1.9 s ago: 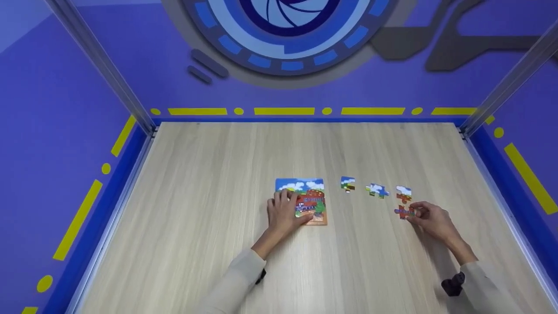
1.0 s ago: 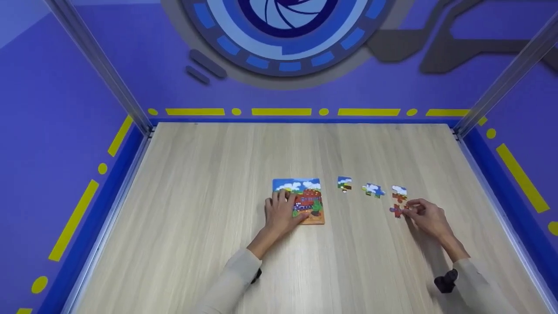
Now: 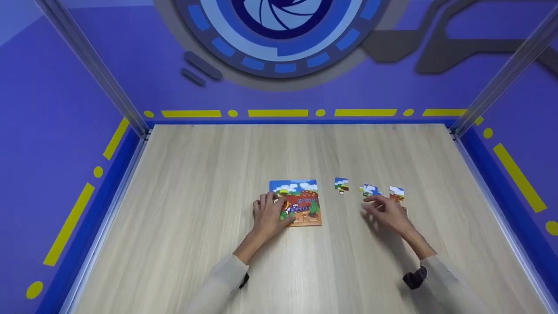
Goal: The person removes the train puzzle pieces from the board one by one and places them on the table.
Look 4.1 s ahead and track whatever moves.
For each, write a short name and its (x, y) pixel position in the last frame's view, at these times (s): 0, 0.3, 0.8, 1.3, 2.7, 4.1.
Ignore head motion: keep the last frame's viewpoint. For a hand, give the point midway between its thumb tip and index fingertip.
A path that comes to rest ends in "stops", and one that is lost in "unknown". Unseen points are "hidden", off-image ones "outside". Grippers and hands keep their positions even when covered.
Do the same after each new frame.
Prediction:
red train body puzzle piece: (295, 202) (295, 202) (295, 202) (295, 202) (293, 201) (307, 199)
right hand: (367, 208) (349, 207) (314, 201) (296, 201) (296, 200) (312, 197)

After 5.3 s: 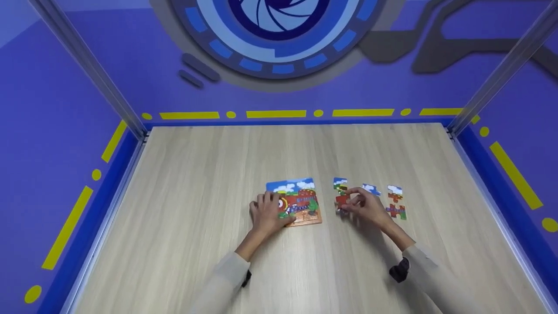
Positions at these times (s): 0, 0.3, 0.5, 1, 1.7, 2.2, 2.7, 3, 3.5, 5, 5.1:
red train body puzzle piece: (343, 203) (350, 207) (356, 209) (366, 209) (369, 208) stops
left hand: (292, 210) (292, 209) (291, 209) (291, 210) (291, 209) (291, 210) (288, 208) (279, 206) stops
right hand: (348, 204) (355, 209) (360, 211) (371, 213) (373, 210) (373, 210) (371, 208) (360, 207) (328, 209) (285, 204) (284, 204)

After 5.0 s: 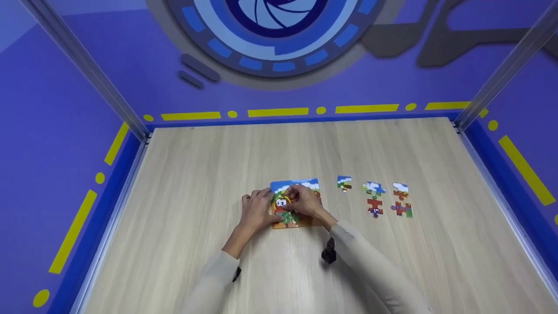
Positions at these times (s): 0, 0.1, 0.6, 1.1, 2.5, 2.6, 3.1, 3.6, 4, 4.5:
train face puzzle piece: (282, 201) (282, 202) (282, 203) (283, 202) (331, 205) (335, 204) (346, 201) stops
right hand: (288, 204) (288, 204) (290, 204) (291, 201) (339, 207) (342, 206) (353, 202) (351, 203) (350, 202) (341, 205)

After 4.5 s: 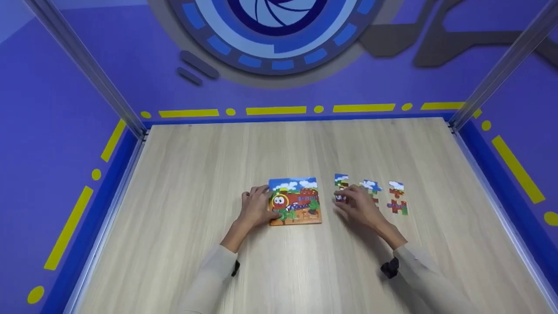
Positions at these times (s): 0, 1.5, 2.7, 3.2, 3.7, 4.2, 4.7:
orange corner puzzle piece with cactus: (312, 215) (313, 218) (316, 217) (348, 213) (383, 218) (400, 229) (404, 224)
right hand: (338, 203) (311, 214) (318, 212) (352, 209) (386, 215) (402, 226) (405, 224)

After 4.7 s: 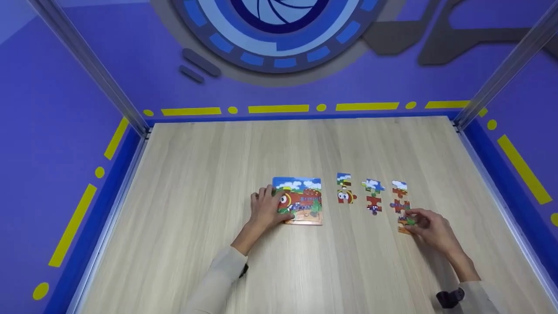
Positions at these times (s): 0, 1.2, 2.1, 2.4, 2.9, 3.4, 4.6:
orange and green edge puzzle piece: (298, 218) (298, 218) (298, 218) (298, 218) (296, 217) (295, 215) (322, 213)
right hand: (408, 224) (400, 216) (323, 213) (304, 214) (303, 216) (304, 214) (328, 212)

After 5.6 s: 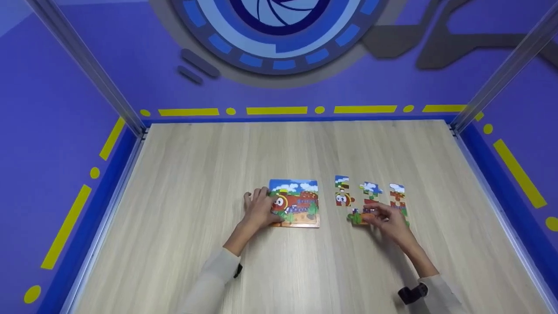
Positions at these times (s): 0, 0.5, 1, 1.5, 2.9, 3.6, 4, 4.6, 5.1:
orange and green edge puzzle piece: (359, 218) (370, 224) (372, 226) stops
right hand: (366, 216) (377, 221) (378, 224) (379, 228) (291, 218) (285, 212) stops

